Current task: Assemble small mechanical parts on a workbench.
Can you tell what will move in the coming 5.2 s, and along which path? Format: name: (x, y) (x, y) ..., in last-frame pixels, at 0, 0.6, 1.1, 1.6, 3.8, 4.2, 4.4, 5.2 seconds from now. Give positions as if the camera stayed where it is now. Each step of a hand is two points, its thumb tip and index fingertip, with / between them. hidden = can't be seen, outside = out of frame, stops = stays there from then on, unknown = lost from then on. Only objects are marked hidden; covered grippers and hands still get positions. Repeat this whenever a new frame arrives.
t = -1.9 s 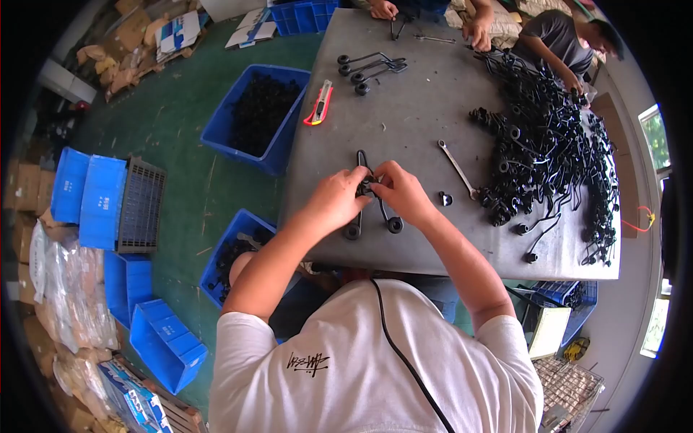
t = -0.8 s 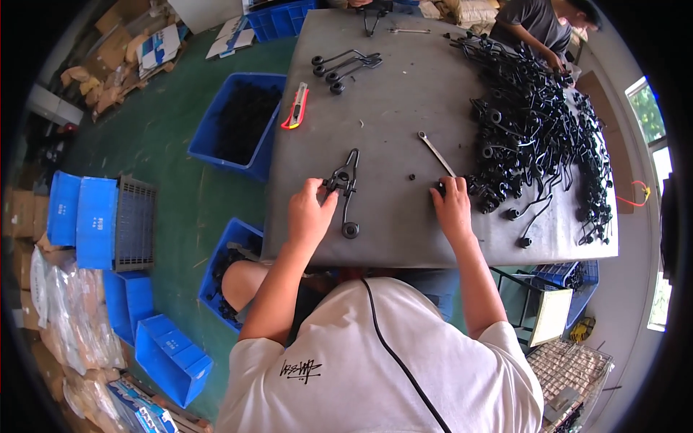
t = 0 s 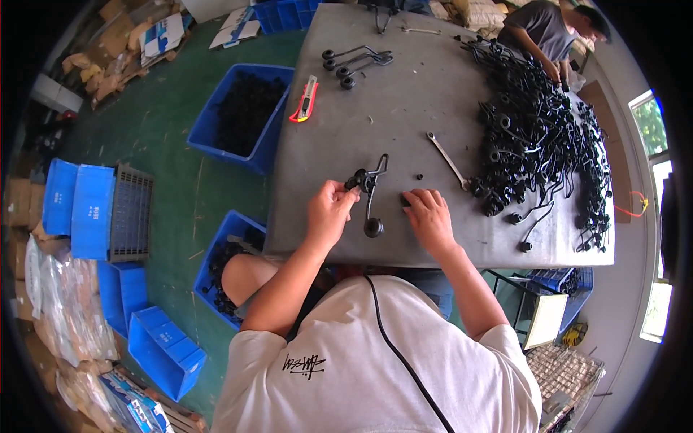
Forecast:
silver combination wrench: (448, 161) (448, 161) (448, 161) (448, 161) (448, 161) (448, 161) (442, 153) (391, 207)
black wire frame with coiled ends: (370, 195) (371, 198) (375, 198) (377, 199) (377, 201) (369, 188) (365, 182) (366, 182)
small black clamp plate: (405, 200) (374, 186) (376, 187) hidden hidden hidden hidden hidden
small black nut: (419, 176) (419, 176) (420, 178) (384, 190) (383, 192) (380, 184) (376, 178) hidden
left hand: (356, 188)/(349, 193) (359, 190)/(352, 194) (360, 191)/(354, 195) (364, 192)/(355, 196) (366, 195)/(356, 196) (359, 188)/(344, 183) (356, 185)/(340, 174) (354, 193)/(340, 176)
right hand: (410, 210)/(407, 193) (374, 197)/(377, 179) (420, 180)/(424, 172) (384, 197)/(386, 187) (384, 190)/(393, 193) (407, 167)/(415, 164) (448, 159)/(453, 149) (390, 199)/(390, 192)

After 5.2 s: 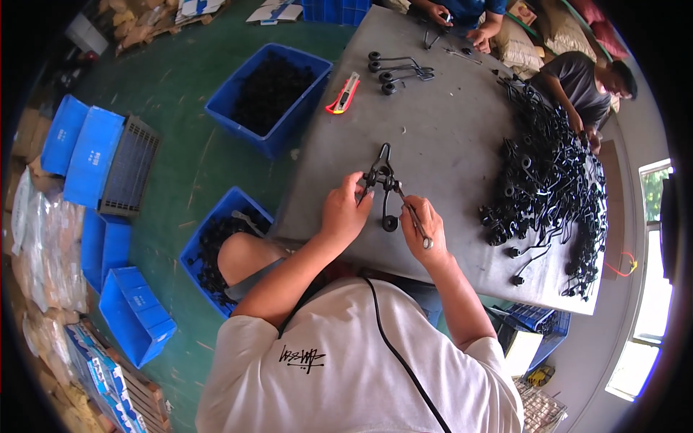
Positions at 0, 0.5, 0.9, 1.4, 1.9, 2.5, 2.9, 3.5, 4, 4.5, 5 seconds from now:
silver combination wrench: (414, 215) (426, 153) (434, 166) (434, 166) (434, 166) (434, 166) (434, 166) (434, 166) (434, 166) (449, 168) (451, 174)
black wire frame with coiled ends: (383, 186) (376, 185) (187, 195) hidden hidden hidden hidden hidden hidden hidden hidden
black metal clamp: (382, 175) (373, 176) (190, 189) hidden hidden hidden hidden hidden hidden hidden hidden
black wire frame with coiled ends: (534, 254) (534, 254) (540, 259) (531, 267) (395, 197) (380, 176) (389, 175) (373, 182) (354, 166) stops
bunch of black metal clamps: (498, 224) (498, 224) (498, 224) (498, 224) (498, 224) (483, 215) (461, 202) (459, 191) (477, 200) stops
left hand: (370, 195)/(360, 175) (360, 193)/(353, 172) (185, 203)/(177, 194) (214, 169)/(207, 158) (386, 191)/(392, 198) (367, 178)/(362, 162) (379, 177)/(374, 154) (361, 188)/(358, 166) (346, 171)/(341, 151) (416, 217)/(419, 193) (404, 212)/(415, 194)
right hand: (405, 208)/(407, 201) (416, 148)/(411, 160) (522, 238)/(534, 236) (514, 273)/(523, 269) (465, 242)/(467, 232) (510, 198)/(519, 200) (478, 182)/(487, 174) (456, 182)/(471, 166) (418, 181)/(421, 167) (449, 184)/(449, 179) (422, 219)/(426, 216)

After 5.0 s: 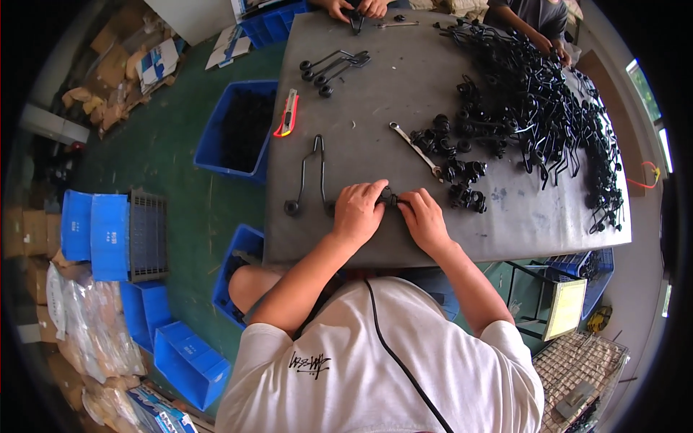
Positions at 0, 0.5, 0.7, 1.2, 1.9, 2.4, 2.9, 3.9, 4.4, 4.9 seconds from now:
black wire frame with coiled ends: (313, 179) (313, 179) (313, 179) (313, 179) (313, 179) (340, 187) (350, 198) (350, 198) (343, 200) (351, 200)
black metal clamp: (388, 197) (389, 194) (389, 194) (392, 192) (386, 193) (375, 184) (352, 188) (351, 184) (346, 189) (345, 191)
right hand: (401, 204)/(405, 200) (409, 199)/(410, 191) (407, 199)/(409, 190) (398, 201)/(400, 183) (394, 201)/(394, 177) (388, 191)/(385, 173) (368, 190)/(359, 172) (361, 189)/(354, 171) (356, 196)/(352, 176) (403, 195)/(409, 179)

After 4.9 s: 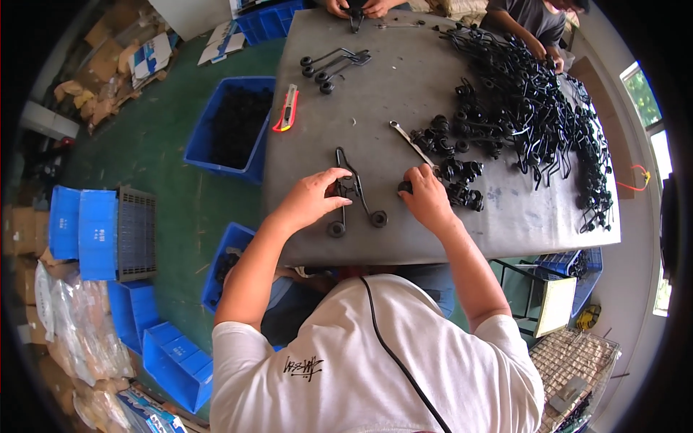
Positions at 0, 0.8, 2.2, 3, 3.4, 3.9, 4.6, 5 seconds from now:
small black clamp plate: hidden hidden (419, 196) (403, 203) (394, 198) (359, 188) stops
small black nut: (417, 187) (417, 187) (417, 187) (417, 187) (417, 187) (417, 187) (422, 189) (392, 191)
left hand: (348, 203)/(347, 176) (349, 201)/(350, 173) (344, 193)/(320, 170) (342, 194)/(333, 193) (347, 194)/(339, 195) stops
right hand: (401, 194)/(408, 178) (398, 189)/(397, 177) (415, 196)/(427, 181) (401, 204)/(408, 193) (393, 195)/(396, 185) (365, 198)/(368, 182) (420, 191)/(426, 180) (394, 196)/(395, 190)

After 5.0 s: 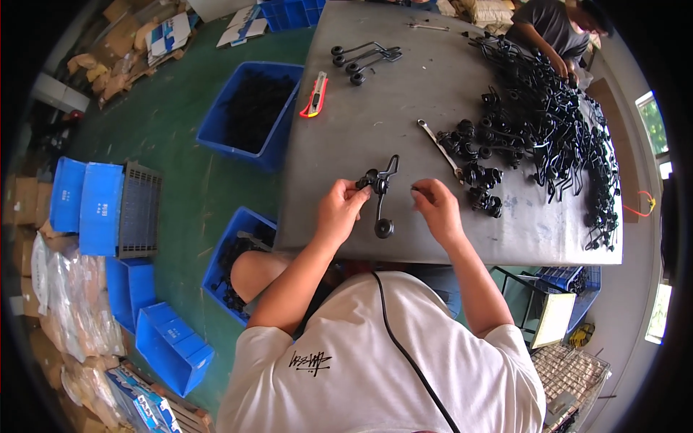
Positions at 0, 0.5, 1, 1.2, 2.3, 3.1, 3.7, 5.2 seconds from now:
silver combination wrench: (440, 148) (440, 148) (440, 148) (440, 148) (440, 148) (427, 137) (415, 173) (394, 151)
black wire frame with coiled ends: (381, 196) (381, 196) (381, 197) (382, 198) (384, 199) (365, 181) (368, 181) (194, 244)
black metal clamp: (372, 179) (372, 179) (372, 180) (374, 181) (376, 183) (359, 171) (361, 170) (195, 246)
small black nut: (414, 188) (389, 185) (387, 189) (388, 190) (394, 191) (375, 179) (376, 176) hidden
left hand: (368, 188)/(360, 189) (368, 188)/(360, 190) (368, 190)/(360, 191) (369, 191)/(360, 192) (371, 192)/(360, 191) (359, 184)/(344, 178) (357, 189)/(341, 172) (202, 253)/(188, 250)
right hand: (413, 194)/(414, 188) (394, 184)/(390, 181) (394, 193)/(391, 183) (395, 196)/(393, 186) (396, 186)/(399, 196) (414, 155)/(415, 148) (418, 172)/(417, 167) (429, 156)/(429, 143)

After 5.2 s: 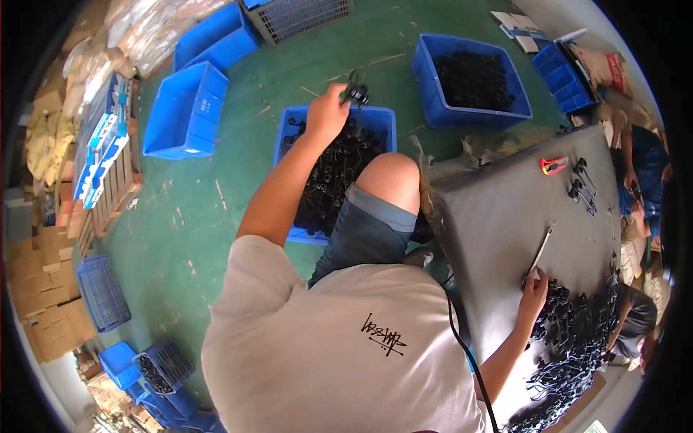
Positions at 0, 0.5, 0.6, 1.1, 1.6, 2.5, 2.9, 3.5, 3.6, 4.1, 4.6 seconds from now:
black metal clamp: hidden (532, 316) (536, 309) (535, 231) (541, 240) (553, 260) (546, 249) (520, 267) (517, 267) stops
black wire frame with coiled ends: (581, 196) (581, 196) (581, 196) (581, 196) (573, 195) (520, 238) (514, 230) (514, 211) stops
left hand: (348, 104)/(343, 87) (357, 120)/(352, 113) (371, 101)/(368, 93) (482, 218)/(497, 207) (482, 223)/(493, 216) (498, 241)/(515, 213) (489, 231)/(511, 213) (500, 264)/(526, 251) (499, 265)/(524, 254) (505, 261)/(523, 258) (505, 265)/(525, 261)
right hand: (531, 275)/(539, 268) (533, 316)/(543, 315) (538, 307)/(552, 306) (537, 232)/(543, 232) (567, 177)/(566, 175) (518, 254)/(524, 248) (537, 249)/(549, 246) (530, 269)/(531, 268) (526, 272)/(528, 270) (513, 274)/(516, 274) (511, 282)/(519, 279)

